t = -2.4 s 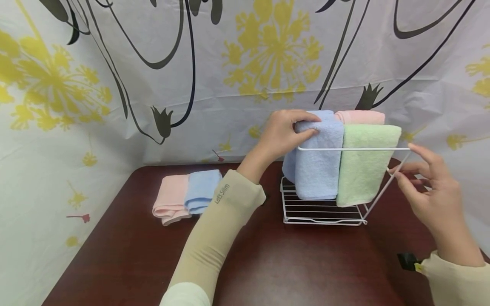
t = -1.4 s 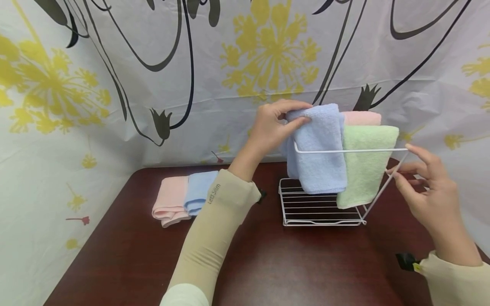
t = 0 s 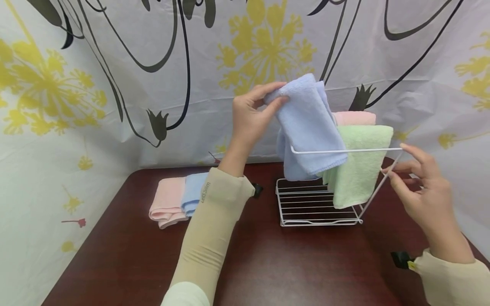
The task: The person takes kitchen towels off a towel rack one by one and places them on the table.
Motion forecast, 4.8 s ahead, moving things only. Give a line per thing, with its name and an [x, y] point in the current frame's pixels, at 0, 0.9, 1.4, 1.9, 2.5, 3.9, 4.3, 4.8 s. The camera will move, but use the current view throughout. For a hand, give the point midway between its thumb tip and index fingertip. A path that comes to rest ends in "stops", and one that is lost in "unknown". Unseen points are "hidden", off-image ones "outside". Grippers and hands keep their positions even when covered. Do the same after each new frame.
light blue towel: [310, 123] [284, 106] [253, 108] [242, 133] [238, 171] [235, 196] stops
left hand: [291, 91] [248, 85] [219, 87] [217, 107] [222, 143] [233, 165] stops

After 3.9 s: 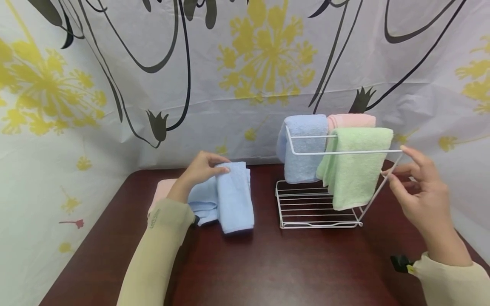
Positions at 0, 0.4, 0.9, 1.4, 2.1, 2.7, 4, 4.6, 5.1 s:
light blue towel: [235, 197] [235, 194] [237, 194] [237, 195] [237, 197] [227, 179] stops
left hand: [233, 167] [234, 165] [237, 167] [236, 170] [236, 171] [240, 158] [303, 134] [331, 133] [348, 137]

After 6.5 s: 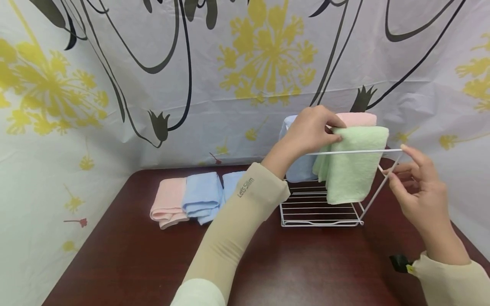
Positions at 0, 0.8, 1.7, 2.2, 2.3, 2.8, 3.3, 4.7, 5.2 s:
light green towel: [354, 164] [348, 161] [331, 155] [321, 152] [320, 151] [314, 134] [300, 113] [259, 112] [233, 153]
left hand: [349, 134] [346, 126] [317, 122] [303, 121] [301, 120] [285, 108] [261, 99] [218, 104] [219, 116]

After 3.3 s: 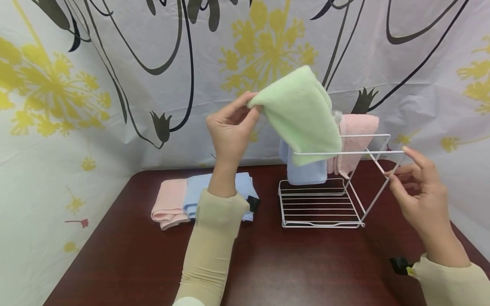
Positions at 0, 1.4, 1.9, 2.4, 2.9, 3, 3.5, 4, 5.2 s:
light green towel: [302, 115] [261, 113] [235, 153] [232, 177] [226, 190] [220, 194] [196, 205] [176, 232] [168, 243]
left hand: [264, 101] [221, 105] [222, 117] [217, 143] [190, 165] [184, 169] [161, 184] [150, 208] [160, 212]

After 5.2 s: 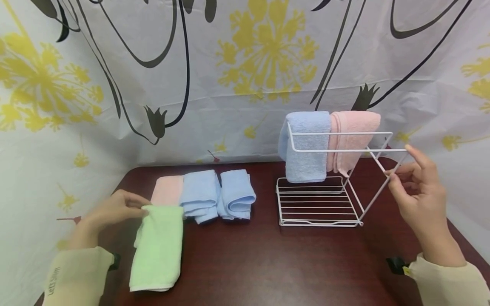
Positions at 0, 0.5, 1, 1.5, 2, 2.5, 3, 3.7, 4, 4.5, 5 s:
light green towel: [158, 247] [156, 249] [155, 250] [147, 247] stops
left hand: [155, 211] [156, 216] [156, 212] [157, 200] [177, 187] [206, 181] [230, 169] [258, 150] [269, 140] [285, 120] [300, 116]

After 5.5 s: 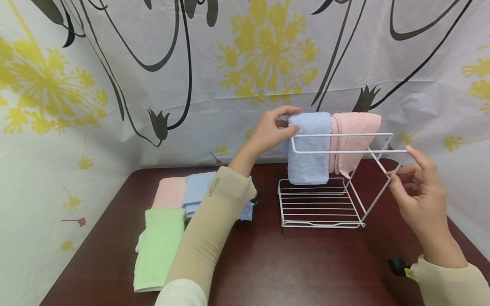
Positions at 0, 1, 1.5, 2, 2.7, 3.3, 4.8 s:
light blue towel: [309, 148] [310, 142] [310, 132] [304, 120] [288, 110] [272, 103] [226, 170]
left hand: [306, 119] [304, 111] [299, 99] [282, 95] [256, 93] [235, 93] [215, 134]

